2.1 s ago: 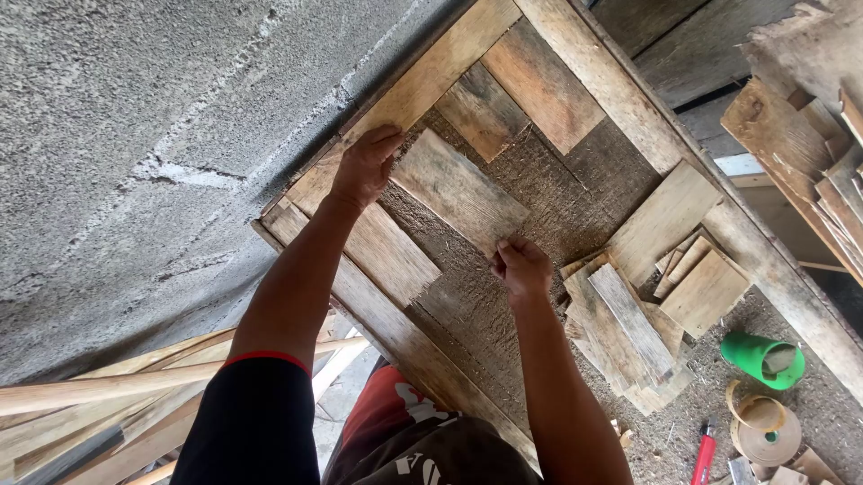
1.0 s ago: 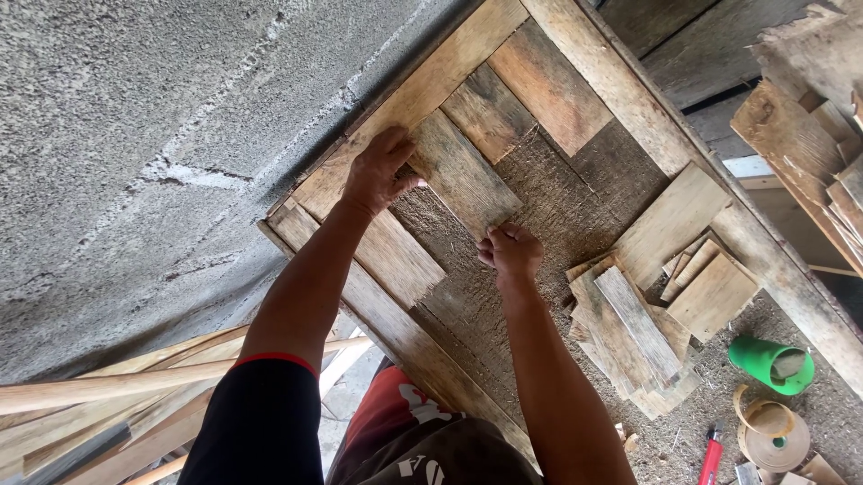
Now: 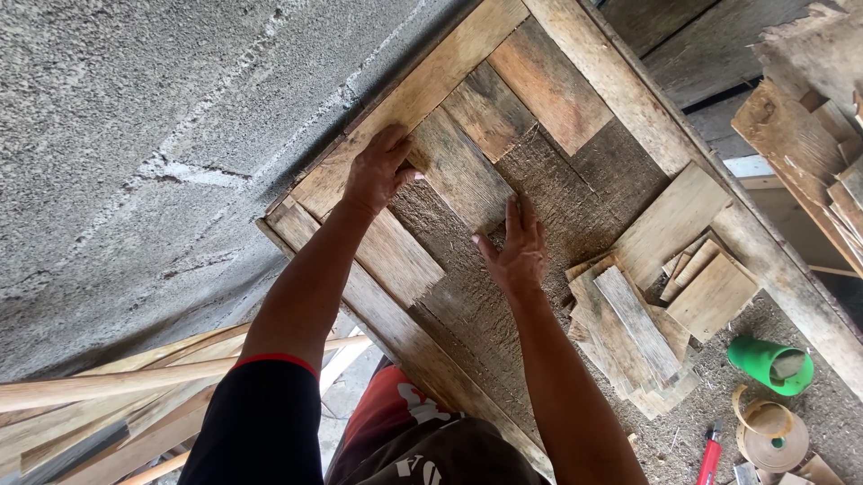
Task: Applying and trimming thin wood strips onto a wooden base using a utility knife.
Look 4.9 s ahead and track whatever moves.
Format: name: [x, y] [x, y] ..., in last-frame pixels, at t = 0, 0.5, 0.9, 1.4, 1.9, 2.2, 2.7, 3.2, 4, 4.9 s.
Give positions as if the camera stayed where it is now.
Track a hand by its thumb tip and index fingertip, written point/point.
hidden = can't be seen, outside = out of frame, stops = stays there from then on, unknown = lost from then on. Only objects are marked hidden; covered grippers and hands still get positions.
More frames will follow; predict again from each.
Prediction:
left hand: [421, 176]/[413, 139] [424, 179]/[410, 138] [424, 180]/[410, 138] [389, 134]/[413, 124] [434, 157]/[427, 116] [435, 163]/[428, 114] [435, 166]/[426, 114] [427, 155]/[419, 108] [348, 241]/[291, 207] [353, 240]/[296, 201]
right hand: [474, 231]/[518, 193] [475, 231]/[517, 192] [477, 232]/[516, 192] [476, 231]/[516, 193] [475, 232]/[512, 194] [475, 232]/[511, 195] [472, 231]/[510, 193] [473, 239]/[511, 191] [431, 282]/[438, 270] [429, 276]/[430, 270]

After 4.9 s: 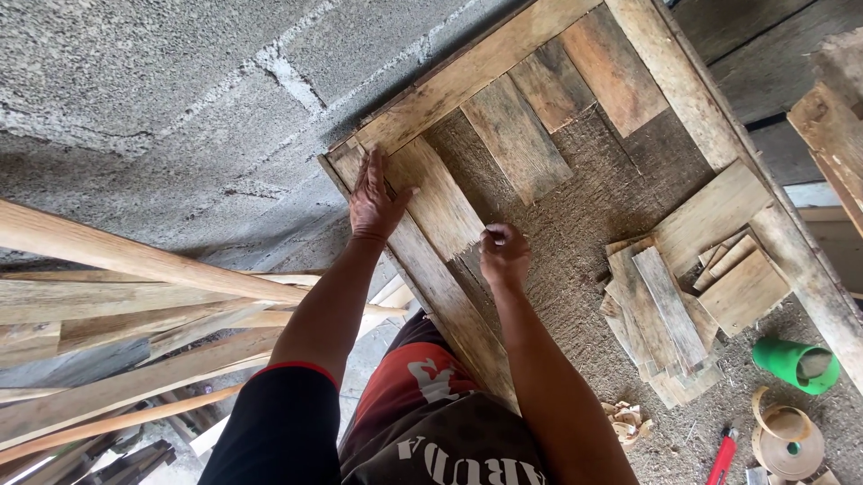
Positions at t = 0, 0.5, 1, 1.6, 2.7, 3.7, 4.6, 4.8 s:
tan rectangular wood piece: [744, 292] [744, 292] [744, 292] [744, 292] [744, 292] [745, 301] [753, 317] [774, 322]
narrow grey wood strip: [670, 307] [670, 307] [670, 307] [669, 279] [707, 321] [750, 347] stops
left hand: [418, 190]/[374, 144] [416, 187]/[377, 144] [421, 183]/[384, 140] [427, 186]/[379, 141] [508, 366]/[502, 314] [520, 377]/[511, 317] stops
right hand: [484, 234]/[486, 229] [487, 229]/[489, 227] [558, 257]/[563, 249] [631, 326]/[677, 294] [660, 353]/[685, 341] [735, 291]/[780, 258] [739, 318]/[797, 274] [787, 308]/[825, 286]

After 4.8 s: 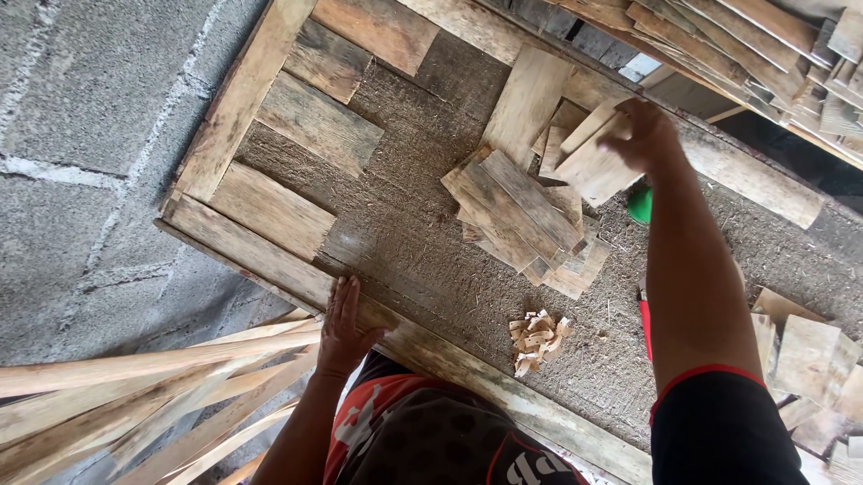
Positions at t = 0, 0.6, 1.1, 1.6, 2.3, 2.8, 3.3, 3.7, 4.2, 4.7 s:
short pale wood piece: [591, 128] [587, 137] [561, 182] [600, 126] [546, 161] [540, 155] stops
tan rectangular wood piece: [603, 164] [614, 172] [594, 192] [621, 157] [577, 191] [571, 187] [571, 187] [571, 187] [571, 187] [561, 197]
small orange-tan wood piece: hidden hidden [559, 148] [607, 101] [542, 138] [515, 147] stops
grey square wood piece: hidden hidden hidden hidden hidden [614, 132] [623, 135] [660, 81] [601, 114] [584, 113]
right hand: [597, 145]/[619, 108] [621, 109]/[610, 111] [560, 164]/[579, 129] [622, 110]/[637, 104] [572, 139]/[574, 144] [608, 165]/[618, 98] [633, 122]/[632, 115] [706, 94]/[698, 87] [632, 121]/[644, 95] [521, 188]/[539, 126]

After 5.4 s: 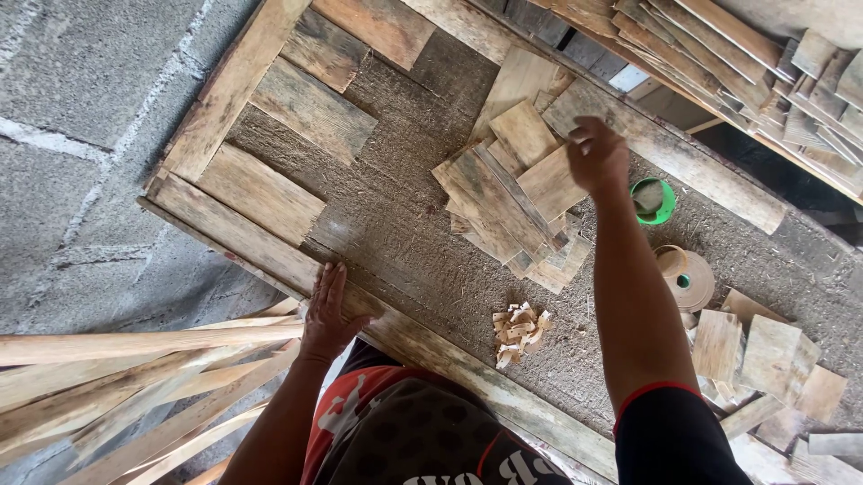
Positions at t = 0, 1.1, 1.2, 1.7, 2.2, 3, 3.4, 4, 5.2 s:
short pale wood piece: [523, 133] [545, 120] [544, 142] [399, 265] [347, 216] [261, 139] [260, 136] [262, 136] [293, 146]
left hand: [376, 318]/[342, 265] [378, 319]/[343, 268] [376, 316]/[345, 266] [387, 260]/[382, 240] [343, 225]/[338, 219] [280, 189]/[278, 167] [272, 191]/[272, 163] [271, 190]/[275, 162] [274, 191]/[282, 163]
right hand: [573, 137]/[580, 114] [572, 113]/[564, 110] [552, 133]/[540, 132] [412, 253]/[390, 260] [397, 227]/[396, 228] [321, 141]/[325, 140] [314, 138]/[319, 137] [313, 140]/[319, 138] [333, 151]/[334, 151]

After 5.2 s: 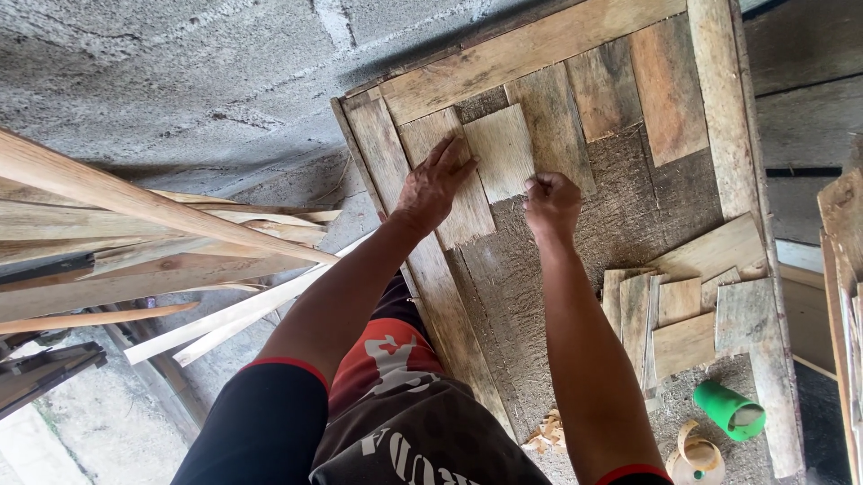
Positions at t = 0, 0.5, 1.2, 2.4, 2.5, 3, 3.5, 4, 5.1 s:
short pale wood piece: [502, 154] [501, 153] [497, 153] [493, 138] stops
red utility knife: [644, 445] [644, 445] [644, 445] [644, 445] [644, 445] [644, 445] [661, 428] [599, 336] [511, 189]
left hand: [448, 173]/[479, 159] [445, 175]/[479, 158] [442, 179]/[476, 158] [443, 162]/[474, 145] [436, 159]/[474, 147] [466, 161]/[484, 140] [460, 160]/[478, 142] [427, 172]/[470, 151] [427, 183]/[461, 156]
right hand: [528, 181]/[528, 181] [529, 182]/[532, 184] [530, 184]/[538, 187] [554, 408]/[573, 409] [562, 409]/[572, 407] [638, 453]/[668, 457] [645, 429]/[664, 435] [579, 323]/[592, 316] [490, 196]/[517, 174]

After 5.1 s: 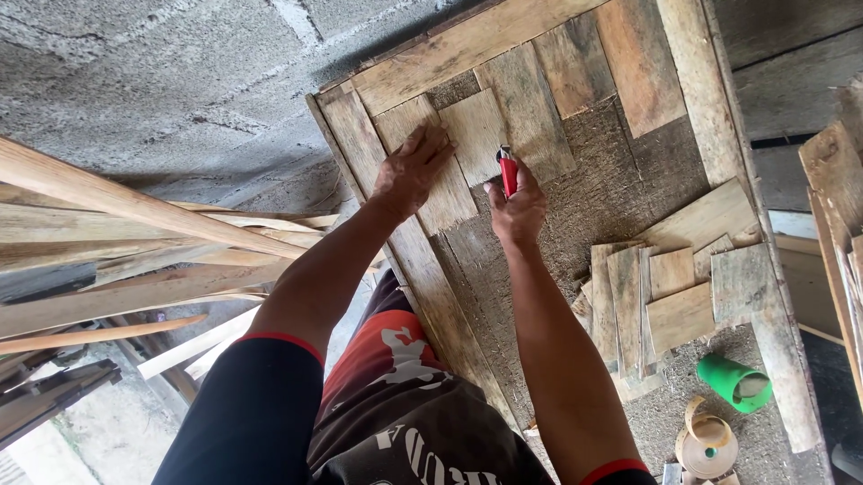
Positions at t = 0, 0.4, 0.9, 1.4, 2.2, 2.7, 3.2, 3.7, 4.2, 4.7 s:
short pale wood piece: [476, 136] [476, 141] [479, 144] [476, 150] [473, 154] [472, 156] [475, 155] [475, 153] stops
red utility knife: [508, 174] [503, 176] [525, 180] [510, 152] [499, 143] [495, 144] [497, 145] [501, 154] [506, 166] [503, 176]
left hand: [423, 171]/[456, 142] [442, 168]/[457, 145] [495, 179]/[472, 144] [499, 188]/[482, 134] [498, 188]/[482, 137] [492, 186]/[480, 137] [493, 182]/[480, 136] [488, 179]/[480, 134] [487, 177]/[480, 129] [484, 174]/[490, 130]
right hand: [488, 182]/[514, 159] [498, 183]/[503, 166] [508, 190]/[513, 174] [514, 168]/[520, 132] [507, 161]/[508, 130] [506, 163]/[504, 133] [507, 164]/[505, 136] [511, 181]/[511, 150] [515, 195]/[514, 160] [510, 199]/[508, 180]

